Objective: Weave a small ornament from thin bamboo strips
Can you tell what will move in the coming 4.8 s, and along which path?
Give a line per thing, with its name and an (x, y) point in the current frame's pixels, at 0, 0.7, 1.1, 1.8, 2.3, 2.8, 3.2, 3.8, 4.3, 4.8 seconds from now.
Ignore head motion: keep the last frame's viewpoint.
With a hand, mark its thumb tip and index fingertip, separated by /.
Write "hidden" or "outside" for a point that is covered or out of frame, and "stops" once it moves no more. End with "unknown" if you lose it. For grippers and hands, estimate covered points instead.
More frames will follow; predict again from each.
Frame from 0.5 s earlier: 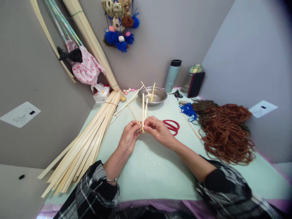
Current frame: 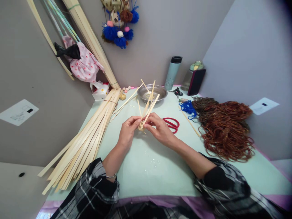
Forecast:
small woven bamboo ornament with loose strip ends: (141, 126) (144, 122) (143, 123) (143, 121) (145, 118) (146, 118) (145, 118) (146, 120) stops
left hand: (142, 119)/(143, 119) (143, 118)/(143, 116) (143, 119)/(144, 119) (145, 121)/(141, 123) (148, 124)/(144, 114) (149, 124)/(147, 112) (148, 124)/(146, 112) (149, 126)/(147, 114) stops
right hand: (144, 125)/(145, 127) (146, 121)/(147, 123) (146, 121)/(145, 124) (154, 115)/(148, 115) (164, 111)/(158, 110) (159, 117)/(155, 114) (157, 117)/(152, 115) stops

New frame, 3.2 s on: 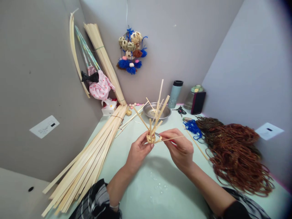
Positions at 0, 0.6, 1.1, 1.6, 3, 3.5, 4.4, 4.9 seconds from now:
small woven bamboo ornament with loose strip ends: (151, 137) (152, 139) (153, 140) (152, 140) (149, 138) (133, 133) (129, 132) (135, 132)
red-handled scissors: (176, 146) (176, 146) (176, 146) (176, 146) hidden (167, 140) (162, 140) (164, 141)
left hand: (154, 144)/(152, 131) (155, 146)/(153, 133) (156, 146)/(152, 136) (157, 147)/(153, 135) (150, 140)/(151, 140) (136, 133)/(133, 136) (134, 131)/(131, 135) (140, 134)/(136, 139)
right hand: (163, 137)/(159, 135) (161, 136)/(157, 135) (162, 135)/(159, 134) (161, 135)/(159, 134) (161, 136)/(157, 135) (172, 142)/(170, 141) (159, 145)/(152, 137) (157, 141)/(156, 140)

